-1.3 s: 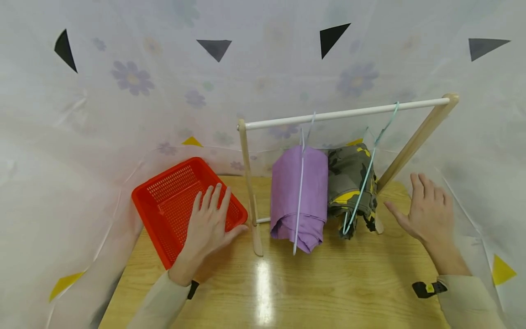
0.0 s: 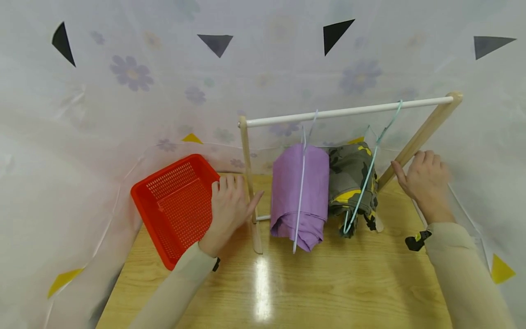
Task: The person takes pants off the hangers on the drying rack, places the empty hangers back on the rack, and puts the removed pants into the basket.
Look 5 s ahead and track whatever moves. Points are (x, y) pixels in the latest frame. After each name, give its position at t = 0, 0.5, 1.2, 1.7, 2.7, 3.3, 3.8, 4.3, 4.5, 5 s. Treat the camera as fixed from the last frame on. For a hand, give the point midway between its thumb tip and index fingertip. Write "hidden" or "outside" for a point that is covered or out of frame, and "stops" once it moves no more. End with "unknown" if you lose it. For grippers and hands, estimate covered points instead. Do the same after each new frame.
left hand: (253, 187) (250, 185) (250, 182) (249, 177) (248, 170) stops
right hand: (411, 159) (408, 161) (409, 162) (410, 165) (414, 174) (415, 175) (414, 174) (414, 177) (415, 175) (408, 179)

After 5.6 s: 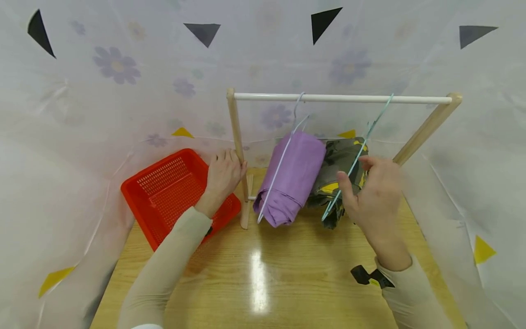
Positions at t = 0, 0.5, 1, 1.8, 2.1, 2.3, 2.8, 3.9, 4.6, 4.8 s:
purple pants: (290, 178) (290, 178) (290, 178) (292, 167) (288, 168) (286, 169) (283, 173) (282, 175) (292, 180) (293, 187)
white wire hanger: (288, 146) (288, 146) (288, 146) (291, 143) (292, 143) (293, 141) (293, 137) (293, 132) (302, 138) (306, 147)
right hand: (355, 165) (301, 173) (271, 181) (284, 191) (291, 193) (296, 193) (309, 187) (326, 178) (343, 183) (345, 189)

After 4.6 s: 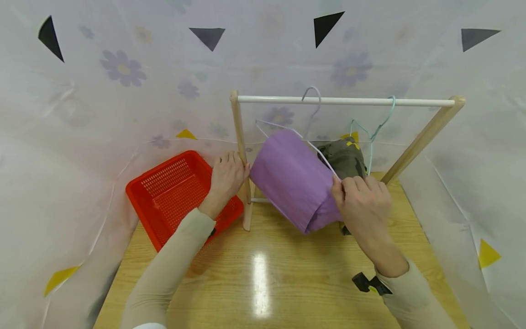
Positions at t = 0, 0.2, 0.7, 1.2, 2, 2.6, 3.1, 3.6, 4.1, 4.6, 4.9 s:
purple pants: (295, 181) (297, 188) (301, 198) (298, 211) (298, 219) (303, 224) (307, 228) (302, 227) (300, 228) stops
white wire hanger: (305, 140) (309, 149) (310, 162) (307, 173) (305, 182) (309, 189) (310, 191) (301, 191) (294, 190) (289, 193) (286, 195)
left hand: (244, 163) (244, 163) (244, 164) (243, 164) (244, 165) (243, 176) (253, 199) (276, 221) (293, 226) (299, 224) (299, 227)
right hand: (346, 185) (348, 191) (352, 206) (352, 216) (350, 224) (359, 228) (364, 232) (354, 228) (348, 225) (342, 225) (339, 226)

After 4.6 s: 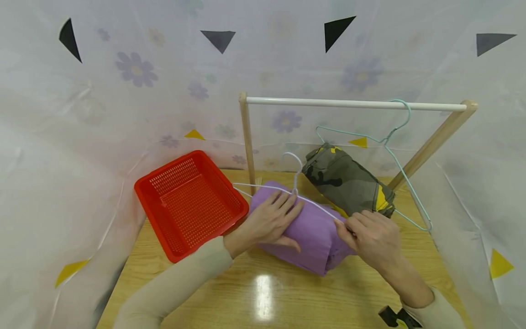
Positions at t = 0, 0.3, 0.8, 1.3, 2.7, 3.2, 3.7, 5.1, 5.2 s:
purple pants: (304, 230) (302, 231) (301, 231) (300, 233) (294, 243) (296, 240) (292, 246) stops
white wire hanger: (295, 195) (292, 197) (290, 198) (290, 199) (292, 199) (289, 200) (285, 203) (292, 197) (292, 196)
left hand: (305, 226) (305, 228) (302, 230) (298, 233) (301, 232) (304, 238) (303, 233) (306, 230) (305, 229)
right hand: (348, 228) (345, 230) (342, 231) (340, 231) (342, 232) (340, 233) stops

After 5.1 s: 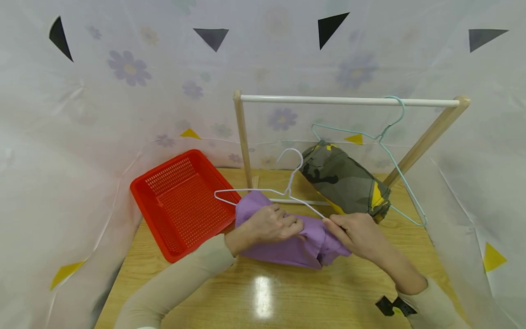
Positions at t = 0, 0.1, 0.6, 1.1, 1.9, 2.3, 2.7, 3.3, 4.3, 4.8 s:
purple pants: (291, 242) (291, 242) (293, 241) (292, 240) (290, 245) (296, 252) (279, 245) (233, 226) (194, 203) (187, 200)
white wire hanger: (288, 195) (288, 194) (285, 198) (293, 189) (302, 188) (296, 187) (300, 183) (301, 185) (308, 185) (309, 186)
left hand: (302, 228) (302, 226) (303, 224) (296, 219) (282, 224) (286, 233) (270, 227) (230, 207) (200, 186) (195, 184)
right hand: (335, 229) (334, 229) (335, 229) (341, 227) (349, 229) (344, 227) (347, 225) (351, 227) (357, 230) (357, 230)

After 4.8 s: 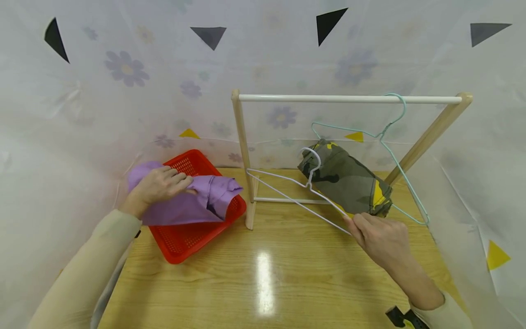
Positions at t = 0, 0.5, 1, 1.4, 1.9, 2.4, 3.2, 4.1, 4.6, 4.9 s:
purple pants: (187, 201) (189, 200) (191, 202) (194, 206) (197, 207) (198, 206) (196, 205) stops
left hand: (195, 184) (196, 182) (199, 189) (198, 194) (206, 191) (206, 179) (207, 187) (214, 201) (214, 202) (210, 200)

